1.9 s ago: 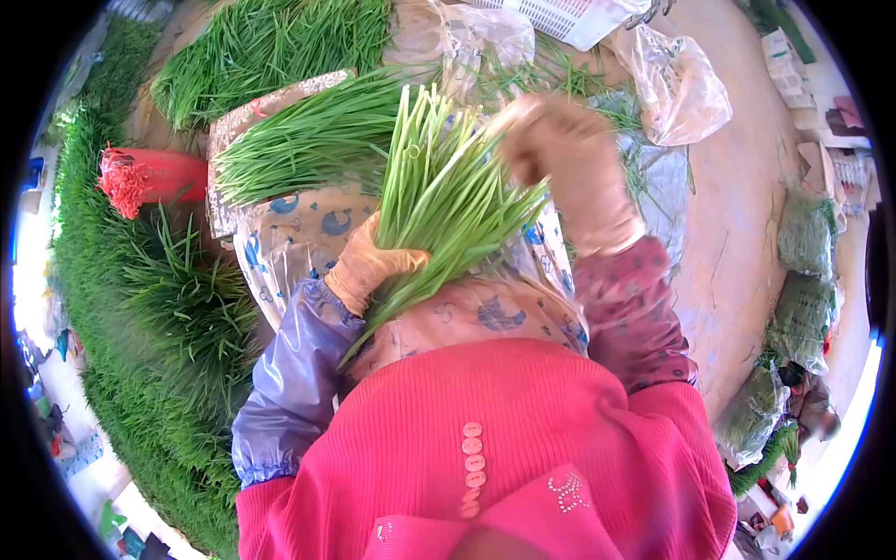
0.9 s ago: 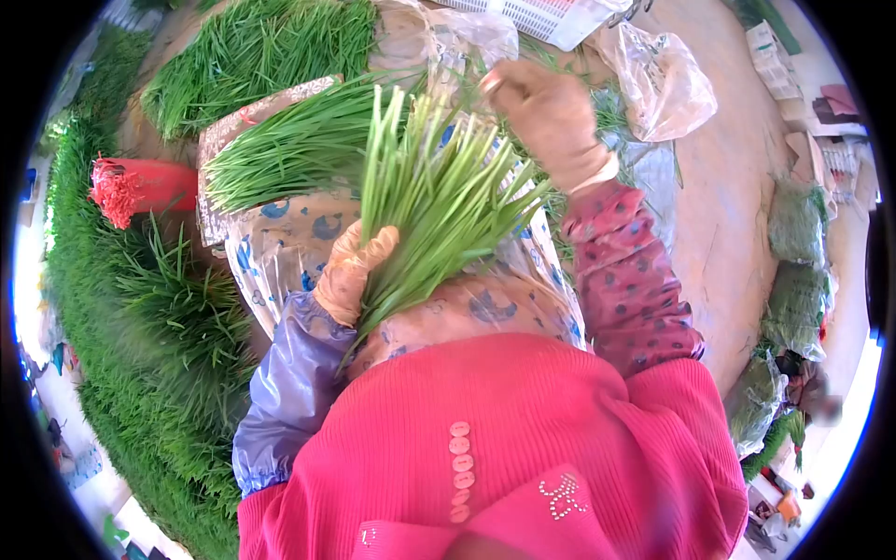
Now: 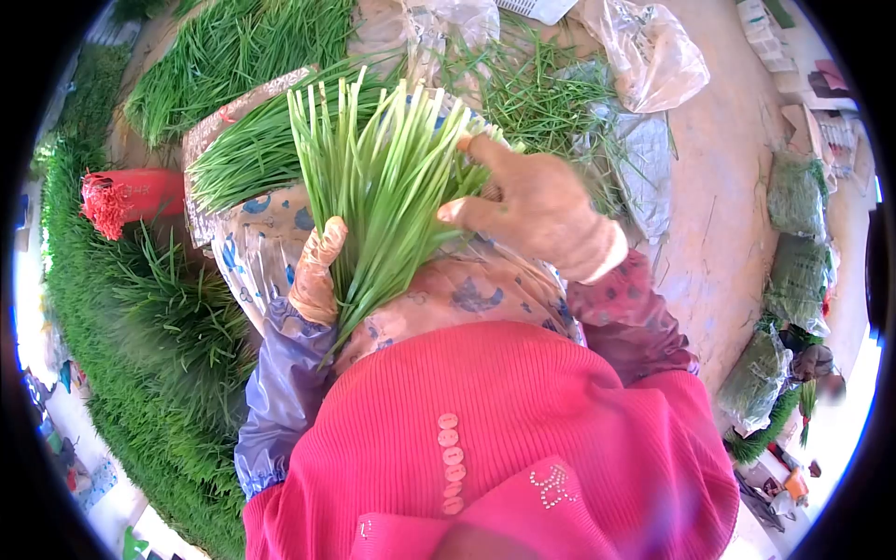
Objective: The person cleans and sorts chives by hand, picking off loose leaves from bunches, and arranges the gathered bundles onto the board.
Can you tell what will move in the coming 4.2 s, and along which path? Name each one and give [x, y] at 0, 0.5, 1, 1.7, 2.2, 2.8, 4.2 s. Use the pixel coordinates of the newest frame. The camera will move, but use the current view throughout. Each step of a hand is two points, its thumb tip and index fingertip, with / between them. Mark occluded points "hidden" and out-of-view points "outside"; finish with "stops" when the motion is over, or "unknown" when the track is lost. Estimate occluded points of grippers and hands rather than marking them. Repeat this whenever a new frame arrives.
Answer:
bunch of green chives: [388, 203] [403, 206] [411, 214] [405, 216] [408, 230] [405, 207] [405, 210]
left hand: [336, 219]/[367, 199] [359, 241]/[383, 216] [357, 230]/[404, 220] [351, 224]/[410, 216] [352, 213]/[403, 212] [339, 210]/[383, 207] [434, 246]/[378, 161]
right hand: [470, 199]/[472, 153] [637, 88]/[649, 83] [399, 91]/[385, 75] [421, 85]/[419, 81] [395, 168]/[379, 163] [637, 110]/[648, 84] [369, 211]/[365, 142]

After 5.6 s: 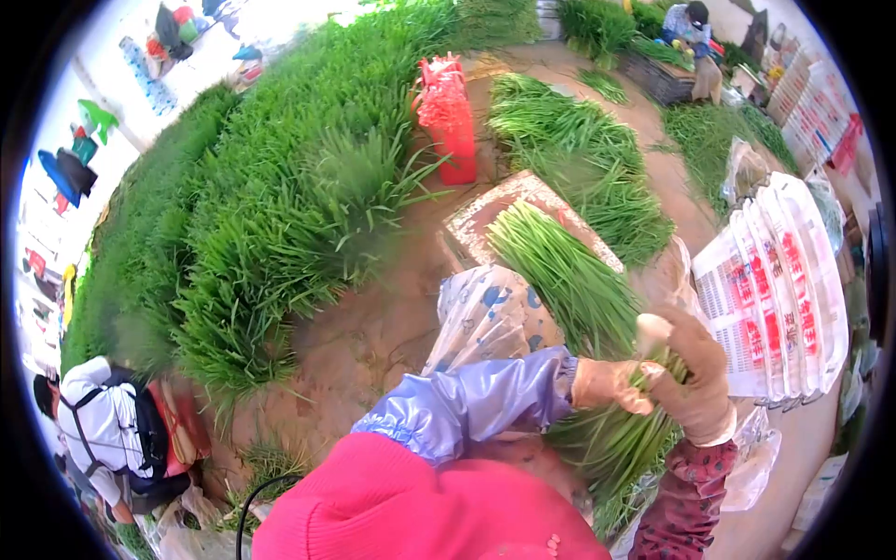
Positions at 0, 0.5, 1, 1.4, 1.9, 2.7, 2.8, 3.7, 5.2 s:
bunch of green chives: [633, 420] [624, 433] [600, 289] [652, 228] [650, 211] [558, 249] [559, 249] [562, 266] [553, 274]
left hand: [648, 412]/[671, 393] [648, 420]/[670, 381] [602, 192]/[598, 165] [694, 189]/[699, 154] [650, 172]/[648, 163] [507, 207]/[472, 163] [521, 237]/[532, 174] [535, 252]/[556, 231] [542, 268]/[556, 246]
right hand: [652, 371]/[655, 320] [645, 357]/[650, 333] [633, 415]/[641, 400] [656, 278]/[731, 219] [667, 257]/[686, 206] [565, 275]/[577, 241] [565, 274]/[577, 240] [577, 207]/[584, 209] [518, 225]/[530, 208]

